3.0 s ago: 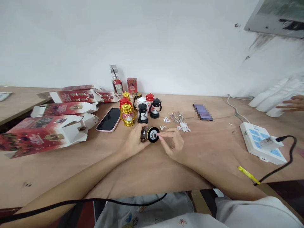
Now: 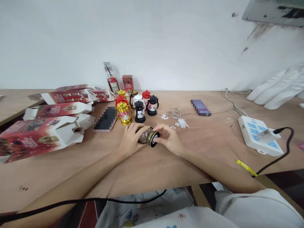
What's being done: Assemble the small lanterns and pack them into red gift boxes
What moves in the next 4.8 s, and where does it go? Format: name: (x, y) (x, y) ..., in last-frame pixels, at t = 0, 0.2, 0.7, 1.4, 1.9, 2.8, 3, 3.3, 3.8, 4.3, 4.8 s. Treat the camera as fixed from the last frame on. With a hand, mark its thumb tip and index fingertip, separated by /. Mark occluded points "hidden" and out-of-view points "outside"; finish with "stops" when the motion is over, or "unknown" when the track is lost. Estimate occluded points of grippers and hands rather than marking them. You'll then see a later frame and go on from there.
right hand: (152, 139)/(154, 132) (154, 138)/(154, 131) (174, 122)/(169, 120) (169, 123)/(166, 122) (157, 139)/(153, 140) (156, 136)/(158, 136) (156, 136)/(160, 134) (156, 136)/(162, 134) (154, 137)/(158, 130) (155, 136)/(155, 130) (157, 138)/(156, 130)

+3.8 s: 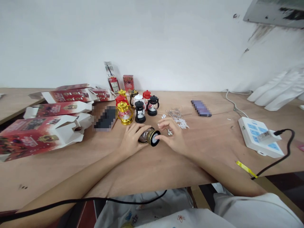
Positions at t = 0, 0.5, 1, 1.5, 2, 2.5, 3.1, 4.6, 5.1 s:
left hand: (151, 140)/(151, 127) (151, 140)/(151, 128) (150, 138)/(147, 125) (148, 135)/(147, 126) (149, 137)/(147, 126) (149, 137)/(148, 127) (148, 135)/(144, 124) stops
right hand: (154, 137)/(158, 130) (155, 136)/(154, 130) (157, 138)/(156, 130) (159, 138)/(156, 132) (168, 121)/(166, 116) (170, 120)/(165, 120) (163, 131)/(163, 133) (155, 138)/(158, 135) (155, 140)/(152, 130)

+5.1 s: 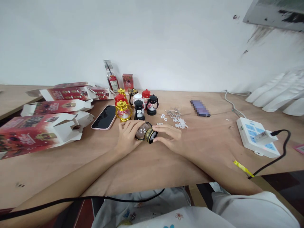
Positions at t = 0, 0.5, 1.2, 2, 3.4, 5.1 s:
bronze mini lantern: (144, 132) (145, 132) (145, 131) (146, 132) (142, 126) hidden
left hand: (147, 134)/(145, 123) (147, 135)/(145, 123) (146, 133)/(145, 123) (149, 138)/(143, 121) (143, 127)/(132, 120) unknown
right hand: (154, 139)/(152, 130) (156, 138)/(155, 140) (155, 138)/(153, 141) (172, 116)/(173, 118) (167, 118)/(166, 123) (165, 119)/(168, 125)

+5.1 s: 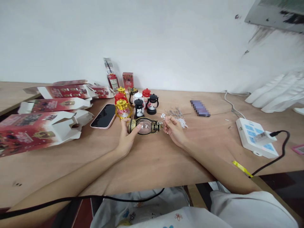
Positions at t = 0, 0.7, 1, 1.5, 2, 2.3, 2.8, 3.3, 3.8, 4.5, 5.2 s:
bronze mini lantern: hidden (145, 128) (146, 128) (147, 132) (151, 130) (152, 133) (147, 135) (150, 127) stops
red gift box: (34, 126) (34, 126) (34, 126) (34, 126) (34, 126) (34, 126) (34, 126) (31, 130) (87, 130) (123, 137) (122, 139)
thin metal hanging ring: (161, 125) (162, 127) (162, 127) (163, 128) (169, 119) hidden hidden hidden hidden hidden hidden
right hand: (165, 118)/(167, 124) (163, 119)/(166, 125) (163, 117)/(165, 125) (164, 117)/(165, 125) (173, 112)/(175, 117) (161, 131)/(164, 134) (154, 154)/(145, 156) (148, 148)/(143, 140) (143, 153)/(136, 143) (144, 150)/(139, 141) (144, 150)/(139, 137)

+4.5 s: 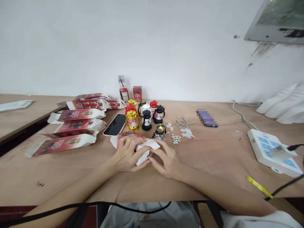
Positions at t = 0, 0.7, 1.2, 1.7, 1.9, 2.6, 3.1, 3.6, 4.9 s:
left hand: (149, 157)/(149, 147) (146, 158)/(143, 157) (142, 158)/(144, 162) (143, 151)/(147, 149) (143, 150)/(149, 148) (148, 153)/(148, 141) (147, 153)/(147, 148) (148, 156)/(150, 150) (152, 170)/(148, 159)
right hand: (152, 159)/(148, 149) (152, 158)/(149, 145) (159, 151)/(151, 147) (158, 150)/(148, 149) (155, 150)/(149, 146) (155, 154)/(151, 141) (157, 153)/(151, 148) (153, 155)/(153, 152) (148, 163)/(149, 147)

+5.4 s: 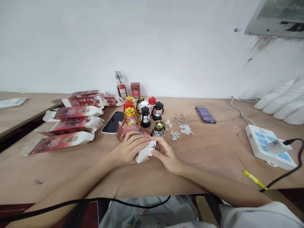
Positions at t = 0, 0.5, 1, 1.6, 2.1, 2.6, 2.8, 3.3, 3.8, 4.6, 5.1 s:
bronze mini lantern: (159, 130) (159, 130) (159, 130) (159, 130) (173, 120) (147, 116) (143, 122) (144, 130) hidden hidden hidden
red gift box: (136, 141) (136, 143) (140, 135) (136, 144) (143, 138) (142, 139) (141, 141) (143, 139) (144, 139) (143, 140) (151, 106)
right hand: (151, 152)/(149, 140) (150, 155)/(149, 144) (151, 160)/(146, 166) (160, 136)/(167, 120) (169, 123)/(176, 111) (139, 117)/(148, 104) (136, 130)/(144, 107) (142, 131)/(143, 125) (146, 128)/(150, 110) (147, 135)/(135, 131) (159, 108)/(154, 85)

